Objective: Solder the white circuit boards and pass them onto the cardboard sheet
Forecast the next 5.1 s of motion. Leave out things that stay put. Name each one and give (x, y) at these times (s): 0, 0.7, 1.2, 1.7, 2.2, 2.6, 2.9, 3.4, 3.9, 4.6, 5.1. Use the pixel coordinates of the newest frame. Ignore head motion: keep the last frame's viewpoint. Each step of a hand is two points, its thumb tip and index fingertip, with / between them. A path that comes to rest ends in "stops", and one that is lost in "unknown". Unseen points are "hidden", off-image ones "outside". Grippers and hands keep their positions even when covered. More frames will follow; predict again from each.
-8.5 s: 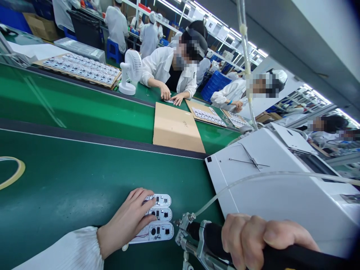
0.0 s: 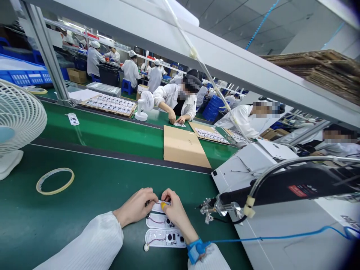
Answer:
white oval circuit board: (160, 206) (161, 209) (162, 207) (162, 210) (165, 209) (165, 209) (163, 208) (164, 208) (175, 194) (181, 192) (174, 195)
white oval circuit board: (73, 119) (73, 119) (73, 119) (73, 119) (73, 119) (73, 119) (73, 119) (73, 119) (131, 127) (155, 157) (149, 180)
left hand: (153, 200)/(158, 206) (151, 201)/(157, 204) (150, 209)/(158, 217) (155, 204)/(156, 209) (155, 205)/(158, 211) (155, 206)/(157, 211) (153, 207)/(155, 210) (152, 201)/(153, 203) (138, 138)/(138, 133) (154, 160)/(155, 158) (150, 224)/(154, 227)
right hand: (157, 196)/(161, 198) (161, 214)/(155, 206) (157, 198)/(159, 200) (157, 208)/(159, 211) (158, 206)/(160, 209) (160, 210)/(159, 211) (159, 209)/(158, 208) (159, 208)/(158, 205) (170, 204)/(167, 201) (179, 221)/(173, 211) (174, 236)/(165, 225)

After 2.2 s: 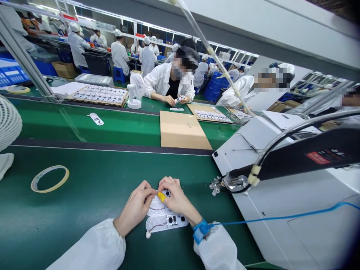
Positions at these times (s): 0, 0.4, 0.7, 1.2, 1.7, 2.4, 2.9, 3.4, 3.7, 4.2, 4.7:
white oval circuit board: (160, 197) (159, 196) (157, 194) (157, 196) (168, 177) (172, 177) (160, 184) stops
white oval circuit board: (96, 119) (96, 119) (96, 119) (96, 119) (121, 116) (150, 145) (146, 169) stops
left hand: (154, 192)/(158, 196) (154, 193)/(157, 197) (152, 194)/(154, 197) (152, 188)/(153, 190) (132, 127)/(132, 123) (151, 148)/(151, 146) (151, 209)/(155, 212) (150, 201)/(153, 208) (153, 199)/(156, 204) (152, 203)/(156, 212) (154, 203)/(154, 212)
right hand: (158, 193)/(159, 195) (160, 195)/(159, 197) (160, 194)/(158, 195) (159, 194)/(158, 192) (170, 189)/(166, 187) (180, 204)/(173, 196) (175, 218)/(165, 210) (170, 207)/(165, 204) (171, 207)/(165, 202) stops

